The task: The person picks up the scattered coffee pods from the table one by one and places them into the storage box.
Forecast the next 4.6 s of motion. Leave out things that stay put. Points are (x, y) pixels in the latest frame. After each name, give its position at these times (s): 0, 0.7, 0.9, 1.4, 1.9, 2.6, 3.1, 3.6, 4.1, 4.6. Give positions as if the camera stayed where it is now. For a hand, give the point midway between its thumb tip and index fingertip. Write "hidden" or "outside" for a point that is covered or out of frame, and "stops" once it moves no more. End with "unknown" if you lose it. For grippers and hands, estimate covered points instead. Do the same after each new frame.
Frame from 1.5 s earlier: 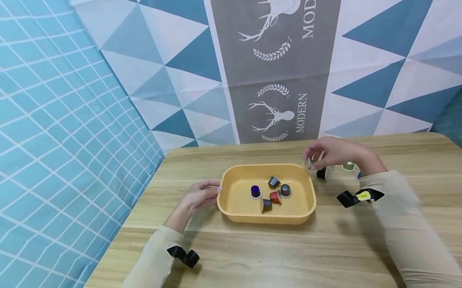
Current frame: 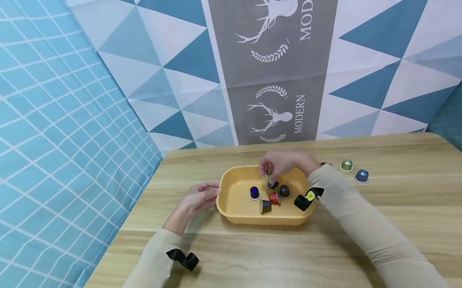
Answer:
olive green coffee pod: (269, 176) (263, 190) stops
right hand: (264, 181) (259, 186) (260, 186) (264, 183) (279, 173) (301, 166) (311, 170) (316, 176) stops

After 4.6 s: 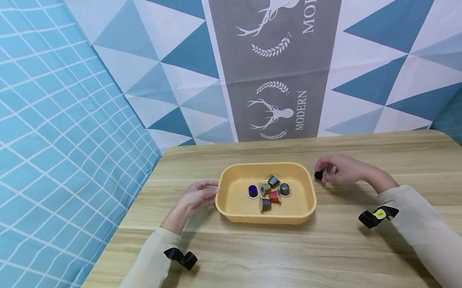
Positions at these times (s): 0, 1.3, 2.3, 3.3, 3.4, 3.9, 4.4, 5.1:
black coffee pod: (320, 175) (313, 156) (299, 159) (274, 169) (273, 172) (274, 188) (277, 193) (277, 193)
right hand: (318, 178) (311, 158) (296, 159) (273, 170) (271, 173) (266, 183) (270, 179) (292, 170)

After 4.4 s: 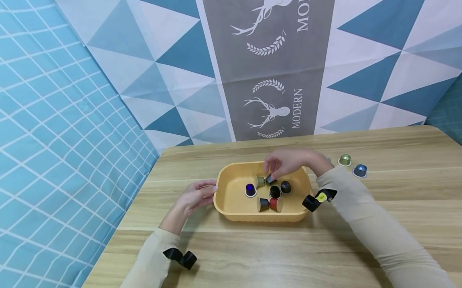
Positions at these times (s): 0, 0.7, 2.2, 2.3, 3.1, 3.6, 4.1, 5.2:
metallic light blue coffee pod: (360, 170) (360, 170) (360, 170) (360, 170) (359, 170) (360, 171) (359, 170) (347, 167)
right hand: (267, 177) (289, 168) (347, 164) (349, 164) (354, 170) (356, 172) (357, 172) (343, 170)

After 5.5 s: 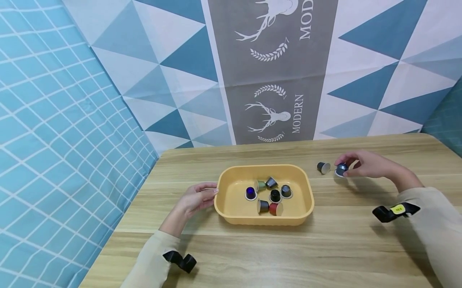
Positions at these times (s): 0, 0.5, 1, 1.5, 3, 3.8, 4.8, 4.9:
metallic light blue coffee pod: (341, 169) (333, 166) (327, 166) (324, 165) (270, 169) (262, 192) (264, 195) (264, 195)
right hand: (337, 172) (330, 168) (324, 168) (320, 167) (266, 172) (258, 190) (269, 177) (274, 175)

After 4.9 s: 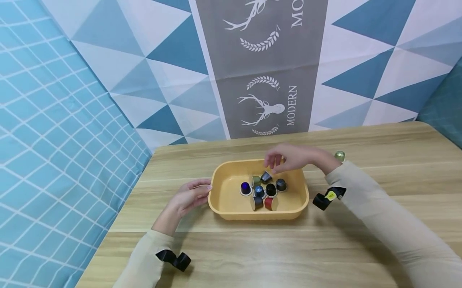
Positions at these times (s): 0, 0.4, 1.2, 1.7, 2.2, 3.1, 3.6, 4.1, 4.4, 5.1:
dark grey coffee pod with silver lid: (316, 159) (316, 159) (316, 159) (316, 159) (316, 159) (318, 162) (313, 162) (312, 158) (311, 158) (295, 154)
right hand: (267, 171) (284, 165) (301, 158) (306, 158) (311, 162) (312, 167) (306, 166) (306, 162) (305, 161) (289, 157)

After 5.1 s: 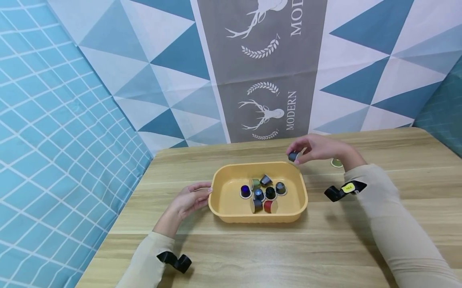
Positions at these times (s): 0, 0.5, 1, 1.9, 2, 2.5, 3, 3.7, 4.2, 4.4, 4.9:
dark grey coffee pod with silver lid: (294, 158) (279, 161) (266, 171) (262, 187) stops
right hand: (288, 160) (273, 164) (261, 175) (259, 183) (262, 181) (272, 175) (292, 168) (315, 160) (324, 157) (326, 157) (331, 158)

